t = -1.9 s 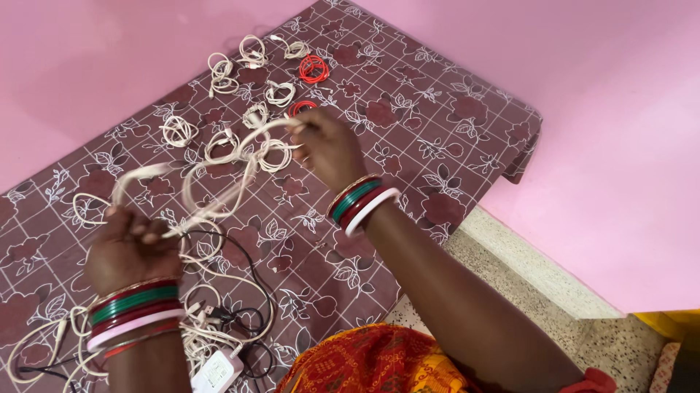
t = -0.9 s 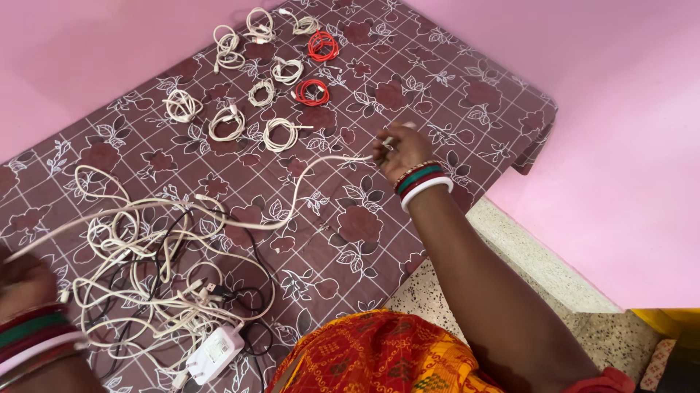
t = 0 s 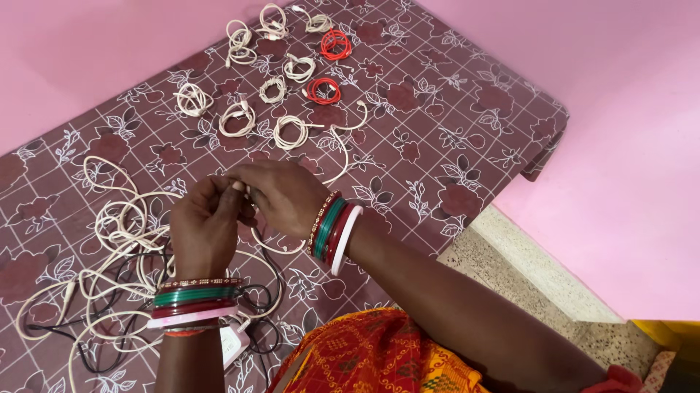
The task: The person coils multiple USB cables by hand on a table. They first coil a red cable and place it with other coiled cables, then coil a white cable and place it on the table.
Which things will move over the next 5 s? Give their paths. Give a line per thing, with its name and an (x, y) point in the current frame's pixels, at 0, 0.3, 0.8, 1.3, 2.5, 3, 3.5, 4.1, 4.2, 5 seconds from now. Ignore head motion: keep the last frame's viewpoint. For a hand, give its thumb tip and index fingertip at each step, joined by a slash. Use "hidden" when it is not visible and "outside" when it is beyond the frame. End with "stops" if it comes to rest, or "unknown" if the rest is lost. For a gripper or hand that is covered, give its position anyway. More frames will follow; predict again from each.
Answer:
white USB cable: (273, 247) (264, 244) (260, 207) (242, 221) (251, 204) (240, 178) (197, 208) (201, 220) (200, 215) (213, 219)
left hand: (237, 183)/(245, 188) (221, 181)/(227, 190) (233, 180)/(236, 190) (225, 180)/(243, 192) (243, 211)/(265, 217) (198, 169)/(237, 188) (71, 171)/(92, 176) (174, 179)/(198, 181) (189, 180)/(212, 186) (208, 199)/(223, 192)
right hand: (253, 189)/(232, 176) (233, 180)/(238, 183) (260, 156)/(243, 169) (247, 176)/(244, 171) (254, 169)/(245, 161) (251, 181)/(239, 171) (237, 226)/(234, 222) (226, 255)/(224, 249) (222, 257)/(224, 245) (218, 243)/(219, 230)

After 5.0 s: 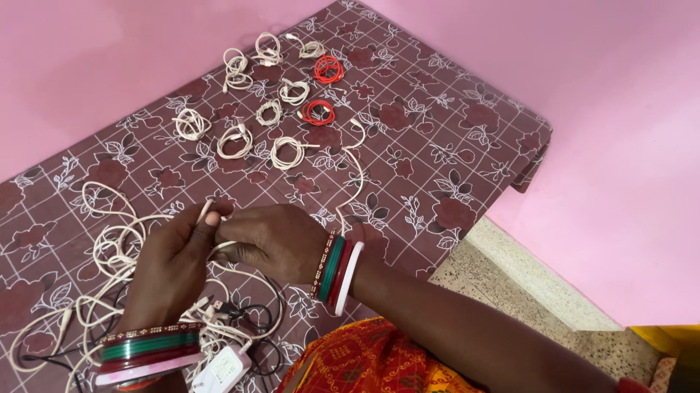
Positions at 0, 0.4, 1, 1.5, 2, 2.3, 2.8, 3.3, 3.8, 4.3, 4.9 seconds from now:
white USB cable: (217, 235) (228, 233) (239, 206) (223, 215) (191, 223) (185, 215) (200, 209) (212, 213) (219, 217) (217, 214) (231, 219)
left hand: (212, 215)/(225, 209) (204, 213)/(226, 223) (218, 212)/(254, 247) (178, 202)/(222, 217) (164, 200)/(192, 179) (189, 206)/(189, 181) (213, 209)/(216, 207) (221, 214)/(229, 219) (209, 227)/(231, 209) (220, 221)/(226, 211) (231, 227)/(242, 236)
right hand: (222, 259)/(222, 246) (233, 235)/(235, 230) (253, 192)/(249, 182) (249, 211)/(237, 203) (235, 252)/(233, 232) (241, 259)/(241, 253) (237, 257)/(246, 250) (239, 254)/(246, 248) (238, 249)/(242, 245) (239, 238)/(238, 226) (243, 222)/(244, 212)

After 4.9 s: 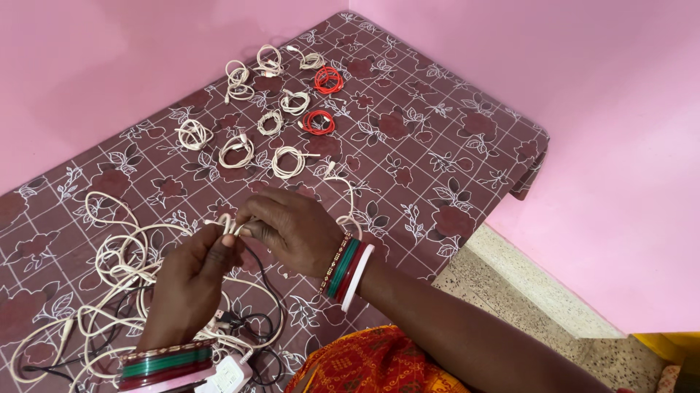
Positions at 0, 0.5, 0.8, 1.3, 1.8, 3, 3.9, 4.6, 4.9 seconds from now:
white USB cable: (231, 229) (231, 236) (213, 233) (196, 238) (189, 234) (240, 246) (227, 240) (188, 244) (182, 244)
left hand: (230, 237)/(241, 245) (197, 232)/(223, 258) (165, 228)/(198, 246) (167, 224)/(187, 212) (183, 225)/(191, 216) (223, 236)/(248, 256) (186, 230)/(229, 245) (148, 233)/(177, 218) (165, 234)/(177, 221)
right hand: (242, 232)/(243, 222) (240, 222)/(217, 208) (248, 229)/(220, 199) (238, 257)/(223, 228) (242, 280)/(228, 264) (245, 249)/(234, 238) (248, 230)/(229, 217) (249, 273)/(220, 248) (244, 291)/(225, 274)

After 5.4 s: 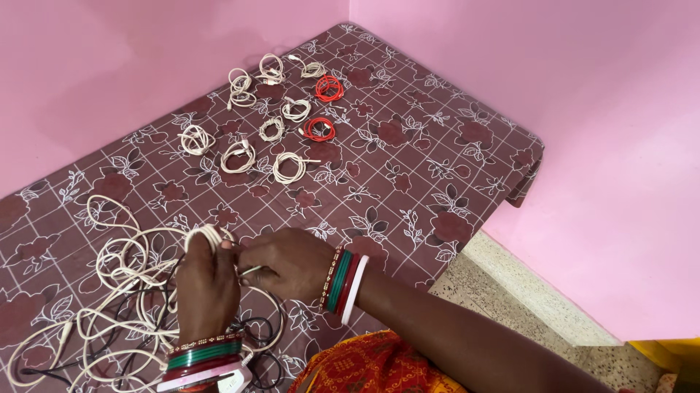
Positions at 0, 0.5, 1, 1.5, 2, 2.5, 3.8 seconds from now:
white USB cable: (208, 240) (244, 263) (253, 260) (254, 257) (251, 256) (236, 250) (239, 238)
left hand: (224, 238)/(224, 250) (234, 241)/(257, 274) (258, 257)/(268, 265) (242, 244)/(254, 246) (236, 241)/(251, 237) (223, 234)/(231, 240) (242, 231)/(243, 234)
right hand: (251, 281)/(246, 275) (257, 256)/(247, 248) (252, 241)/(252, 239) (265, 228)/(259, 231) (268, 239)/(262, 239) (250, 242)/(245, 228) (257, 240)/(257, 248)

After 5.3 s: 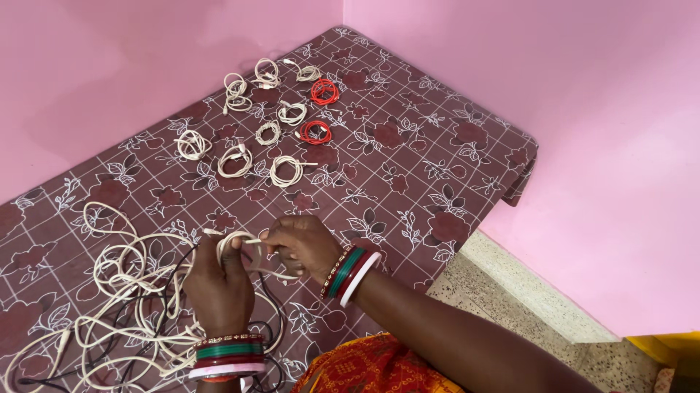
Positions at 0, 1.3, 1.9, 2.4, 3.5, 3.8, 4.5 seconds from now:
white USB cable: (238, 248) (245, 257) (259, 273) (264, 279) (261, 269) (262, 268) (265, 263)
left hand: (231, 238)/(231, 241) (218, 244)/(225, 259) (266, 273)/(268, 263) (254, 255)/(258, 266) (233, 248)/(252, 259) (232, 247)/(248, 261) (238, 246)/(255, 251)
right hand: (267, 236)/(272, 249) (255, 244)/(261, 247) (269, 267)/(262, 255) (262, 266)/(269, 257) (267, 237)/(260, 233) (272, 239)/(268, 230) (275, 243)/(273, 229)

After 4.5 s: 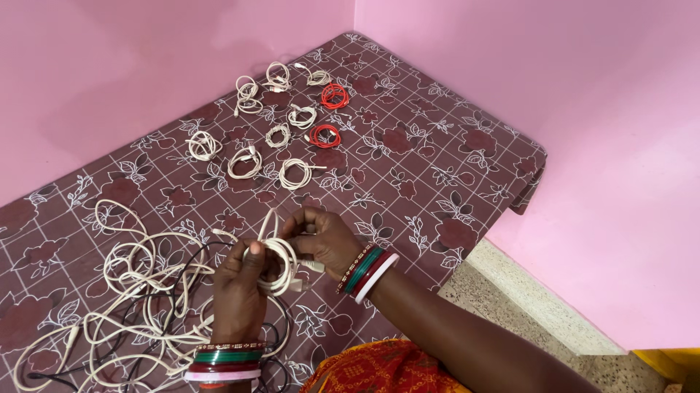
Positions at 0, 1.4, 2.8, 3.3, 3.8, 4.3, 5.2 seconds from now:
white USB cable: (278, 262) (264, 250) (280, 258) (284, 272) (291, 279) (264, 256) (258, 279)
left hand: (252, 244)/(269, 250) (248, 243)/(255, 242) (265, 243)/(270, 248) (266, 246)/(274, 253) (275, 244)/(279, 252) (250, 214)/(254, 230) (250, 232)/(255, 248)
right hand: (287, 242)/(286, 229) (276, 262)/(267, 246) (281, 255)/(280, 241) (288, 261)/(292, 230) (294, 274)/(286, 256) (265, 249)/(260, 240) (263, 270)/(256, 258)

